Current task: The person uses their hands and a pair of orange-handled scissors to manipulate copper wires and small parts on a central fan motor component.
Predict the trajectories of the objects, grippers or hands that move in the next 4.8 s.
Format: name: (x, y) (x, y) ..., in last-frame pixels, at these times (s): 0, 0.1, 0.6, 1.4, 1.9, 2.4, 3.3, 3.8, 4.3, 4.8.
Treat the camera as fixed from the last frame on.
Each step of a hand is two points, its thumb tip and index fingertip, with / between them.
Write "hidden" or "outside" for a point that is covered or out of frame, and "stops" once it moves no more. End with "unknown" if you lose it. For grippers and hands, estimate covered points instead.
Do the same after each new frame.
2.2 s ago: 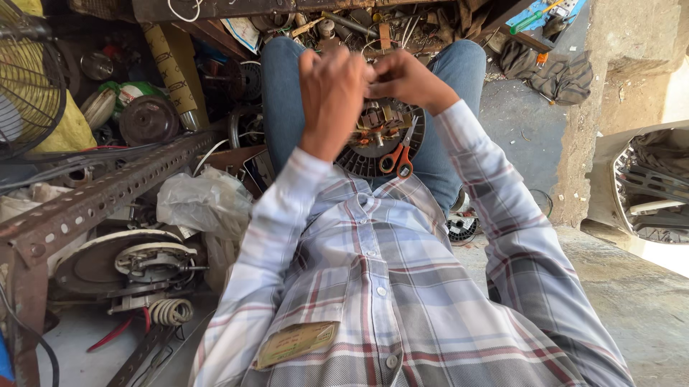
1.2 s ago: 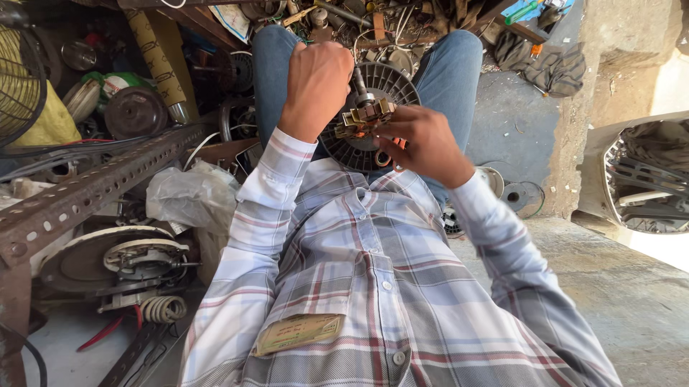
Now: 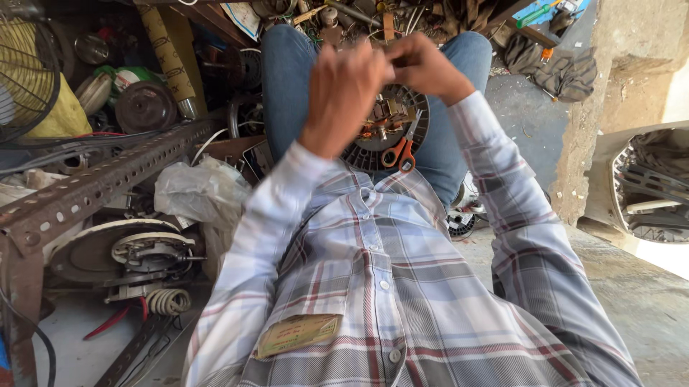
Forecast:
thin copper wire strand: hidden hidden hidden hidden hidden hidden hidden (306, 94) (304, 82) (301, 70)
left hand: (390, 65)/(372, 74) (394, 118)/(387, 122) (356, 117)/(349, 127) (380, 153)/(378, 156) (356, 103)/(346, 108) (395, 88)/(385, 102) (384, 46)/(374, 44) (381, 160)/(383, 157) (375, 55)/(365, 53) (385, 159)/(382, 152)
right hand: (376, 79)/(373, 74) (381, 84)/(376, 79) (378, 152)/(375, 130) (384, 88)/(380, 82) (380, 158)/(377, 133) (383, 83)/(377, 77) (383, 85)/(389, 79) (393, 113)/(403, 115) (391, 97)/(401, 92) (390, 85)/(386, 76)

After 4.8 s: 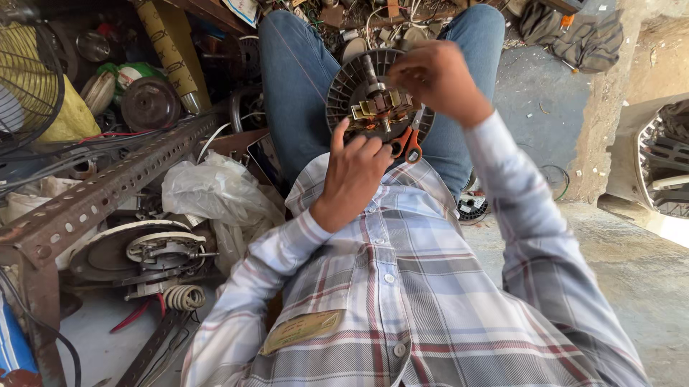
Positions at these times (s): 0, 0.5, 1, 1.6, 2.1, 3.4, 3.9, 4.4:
left hand: (392, 157)/(389, 149) (372, 73)/(360, 76) (404, 84)/(395, 88) (370, 93)/(364, 99) (405, 53)/(395, 63) (384, 123)/(383, 125) (364, 89)/(360, 90) (406, 72)/(396, 79)
right hand: (396, 79)/(391, 69) (391, 152)/(387, 127) (393, 76)/(395, 71) (394, 146)/(387, 124) (392, 69)/(392, 63) (392, 85)/(385, 81) (390, 142)/(385, 121) (396, 75)/(404, 73)

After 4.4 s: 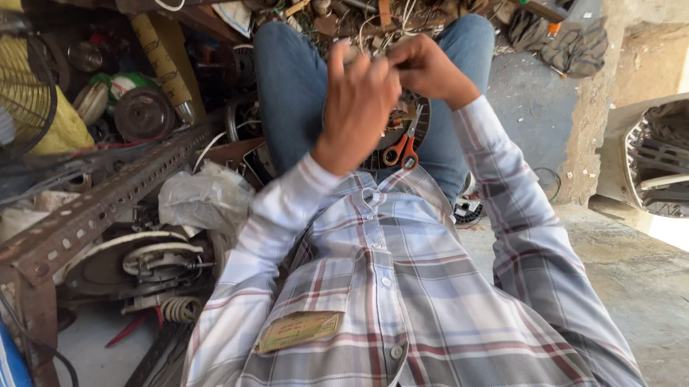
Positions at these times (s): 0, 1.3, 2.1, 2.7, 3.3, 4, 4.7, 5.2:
thin copper wire strand: hidden (346, 106) (350, 97) hidden hidden hidden (294, 99) hidden
left hand: (395, 77)/(385, 84) (351, 125)/(327, 117) (358, 106)/(333, 100) (348, 80)/(322, 75) (378, 55)/(359, 52) (369, 50)/(353, 46) (380, 167)/(374, 154) (365, 63)/(351, 56)
right hand: (384, 79)/(393, 78) (376, 130)/(382, 121) (373, 133)/(381, 122) (372, 125)/(376, 118) (385, 87)/(395, 86) (380, 127)/(383, 124) (398, 88)/(397, 79) (385, 148)/(383, 130)

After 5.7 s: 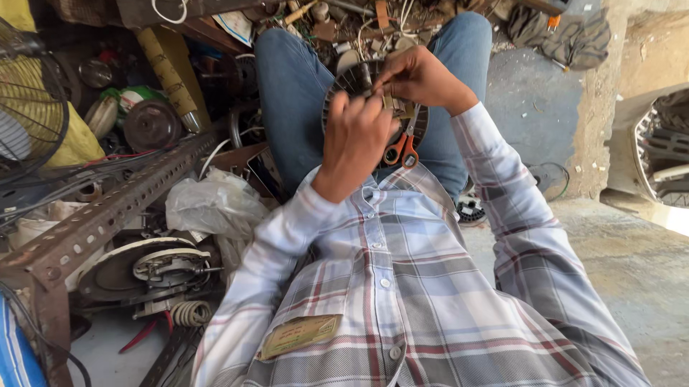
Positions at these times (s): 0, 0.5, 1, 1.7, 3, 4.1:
left hand: (395, 125)/(383, 120) (355, 106)/(346, 108) (398, 96)/(384, 101) (353, 83)/(342, 88) (365, 49)/(352, 51) (363, 68)/(349, 67)
right hand: (383, 90)/(379, 87) (385, 153)/(377, 131) (380, 96)/(386, 93) (383, 154)/(380, 137) (391, 104)/(404, 94) (386, 134)/(397, 132)

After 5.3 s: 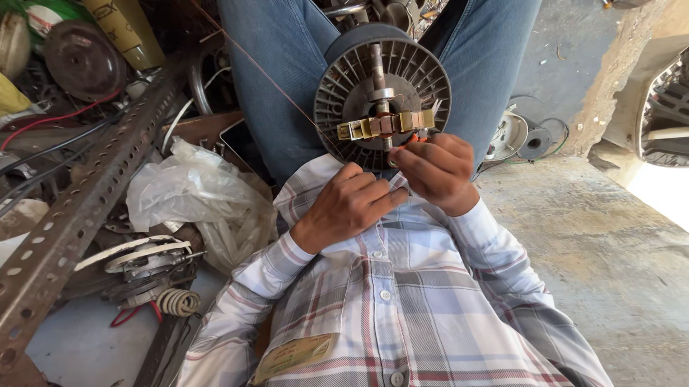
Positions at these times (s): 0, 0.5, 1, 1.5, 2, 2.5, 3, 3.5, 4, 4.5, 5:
thin copper wire strand: (273, 85) (276, 79) (283, 100) (284, 101) hidden hidden hidden (256, 87) (267, 84) (277, 82) hidden
left hand: (396, 197)/(403, 191) (395, 177)/(397, 151) (382, 178)/(393, 154) (366, 200)/(361, 198) (376, 65)/(359, 68) (413, 97)/(400, 104) (405, 156)/(397, 148) (363, 148)/(356, 154) (380, 59)/(361, 61) (386, 168)/(379, 173) (371, 99)/(359, 108)
right hand: (394, 156)/(396, 151) (418, 112)/(416, 119) (413, 94)/(415, 96) (398, 151)/(393, 143) (413, 128)/(432, 131) (415, 99)/(408, 83) (395, 106)/(389, 100) (389, 161)/(385, 141) (407, 114)/(426, 113) (393, 107)/(390, 103) (390, 156)/(386, 132)

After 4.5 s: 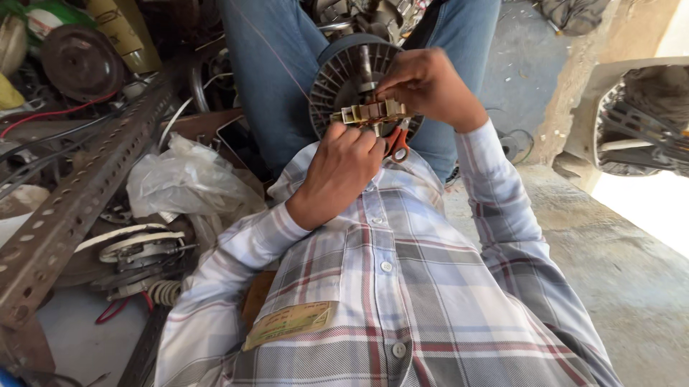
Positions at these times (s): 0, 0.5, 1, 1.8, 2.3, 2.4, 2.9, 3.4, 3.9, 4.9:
left hand: (381, 151)/(375, 156) (367, 84)/(356, 93) (407, 44)/(395, 52) (368, 67)/(353, 71) (411, 83)/(398, 88) (403, 129)/(392, 131) (358, 109)/(343, 119) (407, 21)/(394, 38) (371, 155)/(365, 159) (388, 145)/(382, 149)
right hand: (386, 96)/(384, 92) (384, 142)/(381, 117) (383, 57)/(388, 45) (378, 149)/(378, 126) (392, 68)/(390, 62) (395, 78)/(392, 74) (381, 145)/(381, 123) (386, 57)/(387, 50) (387, 132)/(381, 120) (399, 72)/(399, 66)

